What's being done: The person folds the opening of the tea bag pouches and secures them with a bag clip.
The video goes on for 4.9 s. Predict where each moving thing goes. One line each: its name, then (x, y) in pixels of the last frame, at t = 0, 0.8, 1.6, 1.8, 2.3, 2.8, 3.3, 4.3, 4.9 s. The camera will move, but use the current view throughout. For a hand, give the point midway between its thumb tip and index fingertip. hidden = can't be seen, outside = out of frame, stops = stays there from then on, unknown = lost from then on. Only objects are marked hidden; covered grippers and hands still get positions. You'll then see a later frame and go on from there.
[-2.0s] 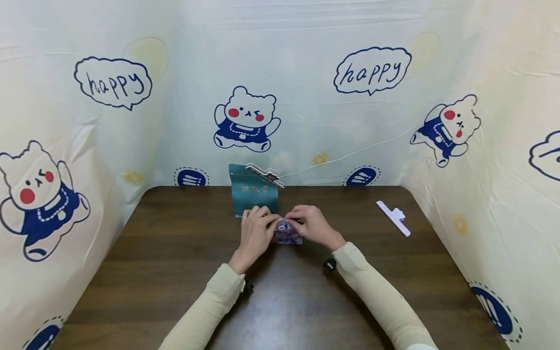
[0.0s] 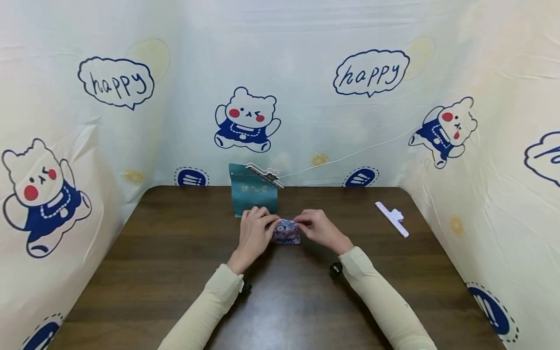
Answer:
right hand: (286, 225) (275, 220) (275, 220) (278, 221) (280, 221) (286, 223) (282, 223) (272, 219) (273, 221)

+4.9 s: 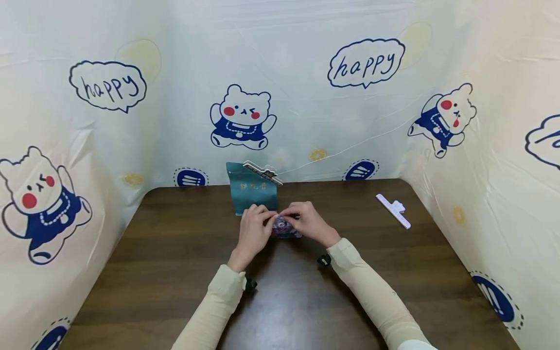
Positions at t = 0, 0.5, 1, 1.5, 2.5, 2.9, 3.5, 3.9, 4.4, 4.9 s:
right hand: (272, 218) (277, 218) (279, 219) (279, 220) (287, 221) (288, 220) (289, 220) (284, 219) (274, 215) (276, 217)

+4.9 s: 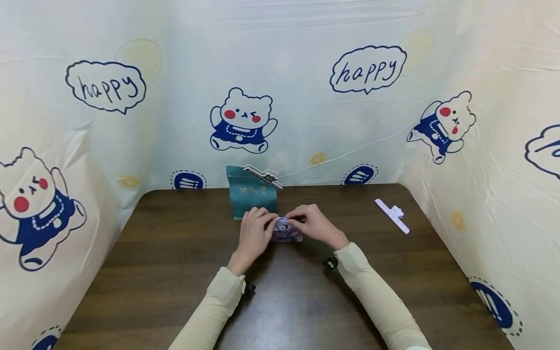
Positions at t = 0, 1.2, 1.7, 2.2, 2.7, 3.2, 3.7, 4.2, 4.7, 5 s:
right hand: (277, 222) (284, 223) (287, 221) (288, 223) (291, 222) (291, 223) (311, 218) (345, 213) (371, 203) (385, 206)

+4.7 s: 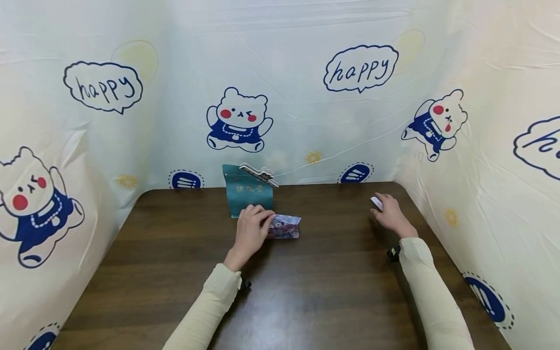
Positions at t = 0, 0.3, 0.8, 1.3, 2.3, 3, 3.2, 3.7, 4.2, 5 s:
lavender plastic bag clip: (386, 211) (387, 211) (387, 210) (380, 212) (329, 218) (314, 220) (311, 221) (310, 219) (313, 218) (306, 220)
right hand: (367, 201) (381, 204) (382, 209) (374, 208) (324, 217) (310, 220) (307, 220) (306, 219) (308, 218) (302, 220)

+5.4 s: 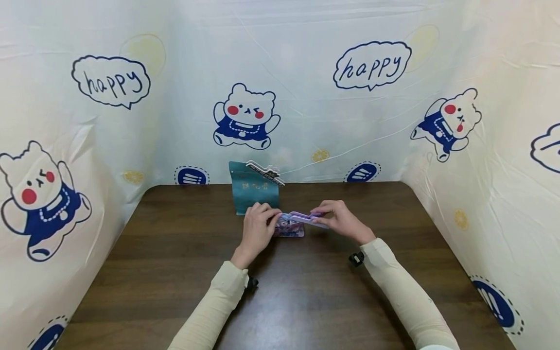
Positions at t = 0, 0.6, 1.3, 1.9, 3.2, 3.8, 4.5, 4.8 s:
lavender plastic bag clip: (310, 220) (302, 216) (299, 216) (294, 214) (289, 212) stops
left hand: (274, 214) (273, 213) (271, 213) (268, 210) (262, 208) stops
right hand: (304, 219) (296, 216) (294, 215) (289, 213) (284, 211) stops

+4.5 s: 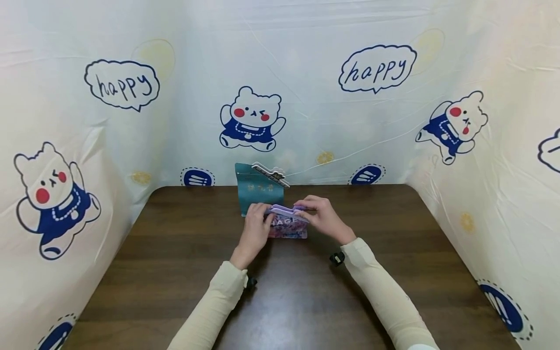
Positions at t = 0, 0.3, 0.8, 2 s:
colorful purple tea pouch: (288, 226) (287, 226) (286, 225) (314, 213)
lavender plastic bag clip: (291, 212) (290, 211) (287, 210) (314, 197)
left hand: (267, 211) (266, 211) (265, 211) (299, 197)
right hand: (286, 211) (285, 211) (278, 213) (310, 200)

